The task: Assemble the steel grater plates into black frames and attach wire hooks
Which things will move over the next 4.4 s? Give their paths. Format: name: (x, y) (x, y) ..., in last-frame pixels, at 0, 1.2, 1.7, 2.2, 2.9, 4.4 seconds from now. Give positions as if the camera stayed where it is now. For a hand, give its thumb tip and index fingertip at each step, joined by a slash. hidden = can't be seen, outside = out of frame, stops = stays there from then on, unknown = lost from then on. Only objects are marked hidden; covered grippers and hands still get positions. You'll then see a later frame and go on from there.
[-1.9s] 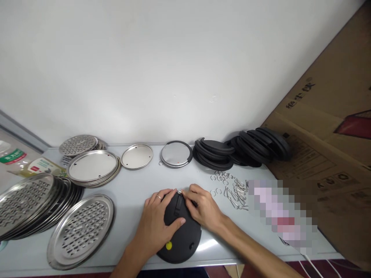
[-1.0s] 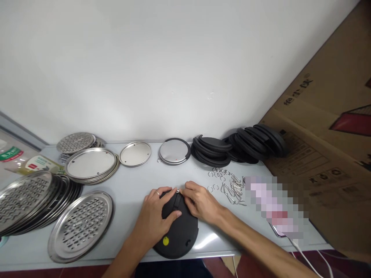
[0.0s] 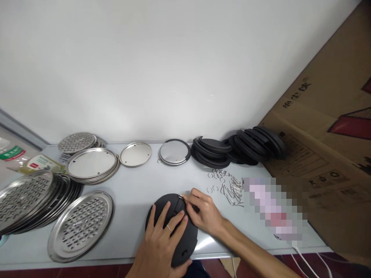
black-framed steel grater assembly: (172, 229) (172, 219) (172, 219) (173, 218) (172, 218) (166, 223)
small wire hook: (181, 197) (182, 188) (182, 188) (183, 188) (188, 187) (188, 239)
left hand: (180, 255)/(188, 218) (185, 243)/(189, 208) (184, 241)/(189, 208) (184, 239)/(189, 207) (182, 240)/(188, 207) (143, 234)/(156, 234)
right hand: (189, 202)/(183, 207) (188, 194)/(184, 198) (188, 194)/(187, 201) (190, 195)/(187, 200) (187, 179)/(186, 181) (198, 208)/(189, 196)

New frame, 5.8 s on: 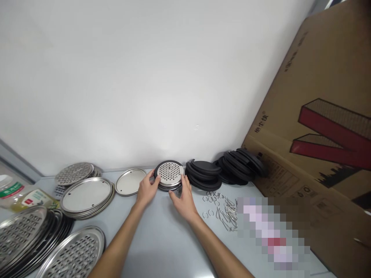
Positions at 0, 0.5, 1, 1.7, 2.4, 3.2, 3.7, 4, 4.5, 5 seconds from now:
round black frame: (205, 168) (202, 167) (207, 158) (162, 234) (176, 222) (178, 215) (178, 215) (180, 216) (183, 212) (201, 182)
rimmed perforated steel plate: (71, 259) (71, 259) (71, 259) (71, 259) (71, 259) (65, 272) (57, 260) (130, 250) (143, 250) (140, 253)
left hand: (159, 175)/(156, 170) (157, 213)/(156, 199) (156, 214)/(157, 203) (144, 238)/(141, 222) (140, 262)/(144, 242) outside outside (124, 272)/(129, 275) (141, 277)/outside (136, 244)/(140, 233)
right hand: (171, 192)/(180, 174) (207, 173)/(205, 167) (213, 164)/(210, 160) (173, 265)/(162, 262) (185, 249)/(178, 237) (187, 240)/(185, 228) (187, 240)/(185, 227) (188, 240)/(187, 229) (189, 235)/(189, 227) (206, 203)/(210, 196)

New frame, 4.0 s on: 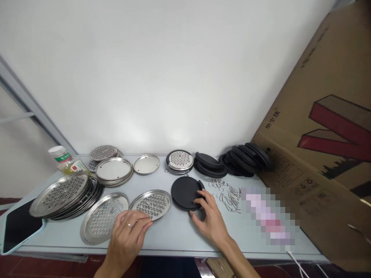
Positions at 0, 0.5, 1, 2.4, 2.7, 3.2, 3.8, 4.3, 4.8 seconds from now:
round black frame: (188, 193) (190, 191) (208, 166) (208, 156) stops
rimmed perforated steel plate: (150, 206) (158, 209) (157, 210) (157, 210) (158, 208) (153, 194) (154, 189) stops
plain round steel plate: (146, 164) (146, 164) (146, 164) (192, 220) (203, 219) (186, 216) stops
left hand: (145, 220)/(149, 222) (156, 228)/(161, 233) (152, 206)/(156, 199) (181, 242)/(187, 247) (160, 227)/(164, 226) (142, 210)/(146, 205) (97, 166)/(95, 161) (113, 154)/(111, 153) (114, 153)/(110, 150)
right hand: (194, 210)/(193, 203) (195, 207)/(195, 202) (212, 182)/(215, 177) (208, 210)/(204, 202) (217, 213)/(215, 203) (199, 224)/(201, 204) (201, 222)/(202, 210) (205, 219)/(204, 211) (205, 220)/(206, 211)

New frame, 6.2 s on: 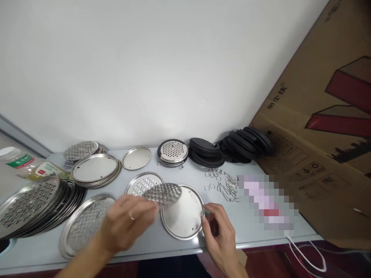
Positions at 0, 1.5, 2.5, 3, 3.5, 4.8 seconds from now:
right hand: (205, 218)/(203, 209) (193, 223)/(193, 207) (189, 230)/(188, 209) (188, 234)/(186, 209) stops

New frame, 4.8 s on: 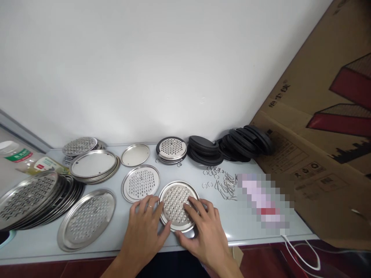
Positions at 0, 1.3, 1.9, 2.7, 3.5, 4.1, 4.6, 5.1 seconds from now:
plain round steel plate: (179, 206) (179, 207) (178, 208) (178, 210) (179, 208) (178, 204) (180, 198) (181, 197)
flat steel grater disc: (179, 205) (181, 206) (181, 206) (178, 209) (180, 207) (180, 204) (180, 197) (181, 196)
left hand: (167, 216)/(165, 204) (184, 204)/(185, 191) (186, 214)/(186, 191) (176, 223)/(180, 192) (180, 221)/(183, 190) (181, 216)/(185, 187) (142, 201)/(142, 196) (132, 199)/(133, 198)
right hand: (183, 228)/(183, 205) (186, 215)/(183, 188) (188, 221)/(182, 188) (188, 211)/(182, 192) (187, 211)/(181, 194) (189, 206)/(184, 195) (191, 201)/(189, 191) (191, 199)/(191, 188)

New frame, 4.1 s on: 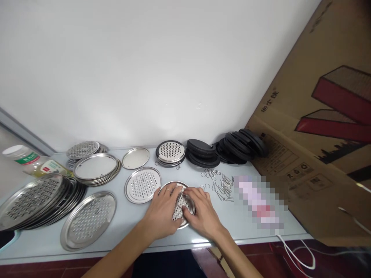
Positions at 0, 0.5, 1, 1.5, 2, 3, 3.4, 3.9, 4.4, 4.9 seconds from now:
rimmed perforated steel plate: (143, 185) (143, 184) (137, 186) (179, 192) (178, 196) (181, 200) (179, 210) (174, 216) (179, 206) (190, 204)
plain round steel plate: (177, 205) (179, 199) (179, 198) (179, 213) (179, 213) (181, 205) (179, 206) (174, 209) (179, 208) (191, 206)
flat steel grater disc: (179, 205) (179, 198) (179, 197) hidden hidden hidden hidden hidden hidden hidden
left hand: (180, 216)/(183, 188) (142, 201)/(142, 197) (133, 199)/(134, 198) (159, 186)/(163, 189) (164, 193)/(161, 192) (168, 190)/(165, 189) (166, 201)/(166, 196) (163, 213)/(162, 209) (165, 202)/(167, 209) (175, 184)/(173, 174)
right hand: (187, 206)/(182, 196) (189, 201)/(187, 192) (189, 199)/(189, 189) (197, 193)/(196, 182) (192, 198)/(193, 187) (192, 193)/(190, 188) (191, 200)/(187, 196) (187, 222)/(185, 213) (192, 203)/(187, 197) (201, 199)/(197, 192)

